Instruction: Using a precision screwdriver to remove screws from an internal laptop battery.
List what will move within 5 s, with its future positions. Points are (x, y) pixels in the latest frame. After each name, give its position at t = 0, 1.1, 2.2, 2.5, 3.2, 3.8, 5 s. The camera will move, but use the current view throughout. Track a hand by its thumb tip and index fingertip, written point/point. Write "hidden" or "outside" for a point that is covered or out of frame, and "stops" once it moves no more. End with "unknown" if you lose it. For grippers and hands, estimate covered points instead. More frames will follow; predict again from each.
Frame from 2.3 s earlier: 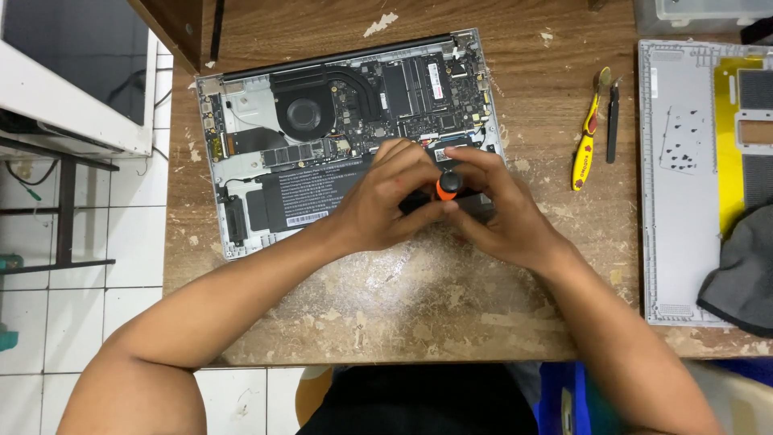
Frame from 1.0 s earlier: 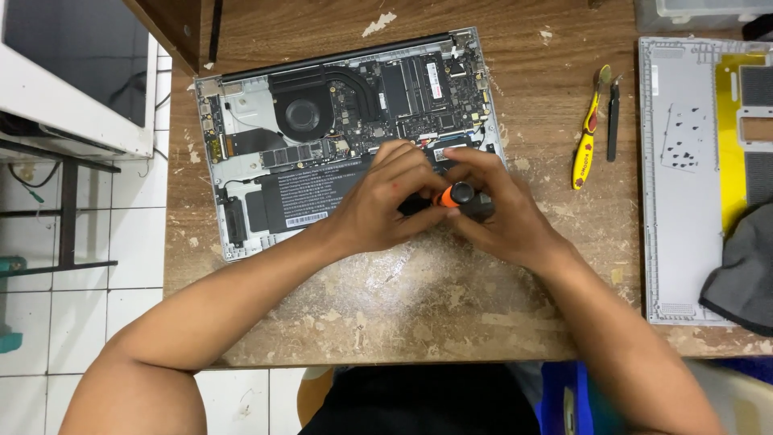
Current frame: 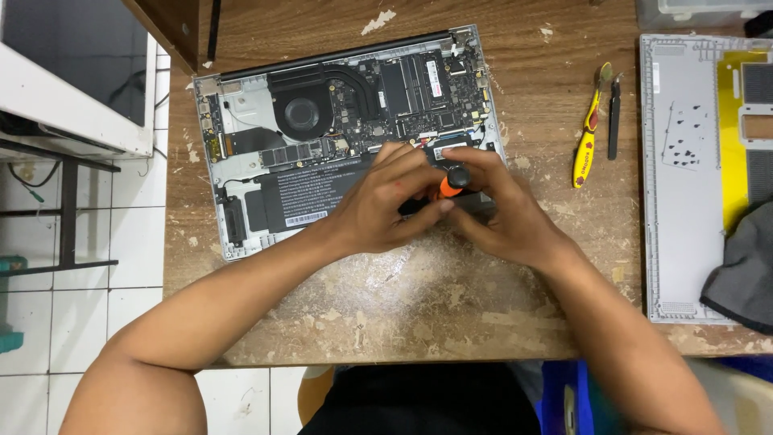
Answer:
orange and black precision screwdriver: (451, 185) (446, 188) (437, 192) (440, 200) (442, 201) (444, 202) (461, 184)

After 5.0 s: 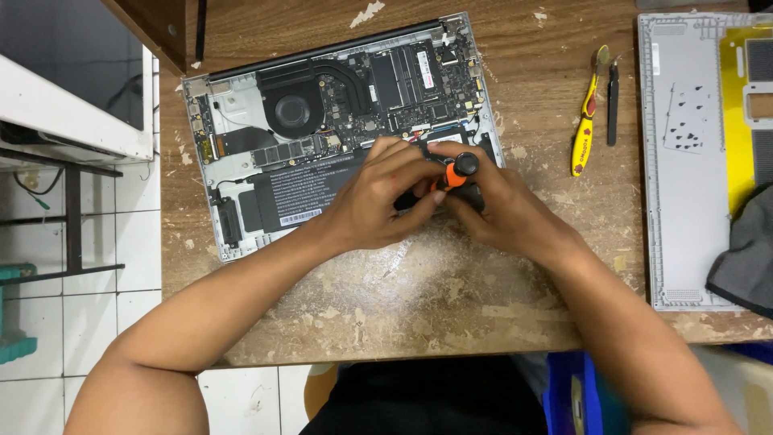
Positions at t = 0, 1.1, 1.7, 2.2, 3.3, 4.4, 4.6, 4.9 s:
orange and black precision screwdriver: (454, 176) (409, 160) (403, 156) (402, 155) (401, 159) (610, 110) (655, 106) (670, 111)
left hand: (442, 197)/(444, 182) (432, 180)/(429, 173) (426, 176)/(428, 167) (426, 177)/(426, 168) (429, 178)/(429, 167) (629, 140)/(605, 138) (668, 140)/(642, 140) (681, 146)/(641, 147)
right hand: (448, 204)/(433, 148) (444, 204)/(437, 138) (446, 197)/(437, 147) (448, 196)/(438, 190) (448, 193)/(438, 185) (613, 141)/(611, 150) (665, 135)/(654, 133) (715, 134)/(704, 126)

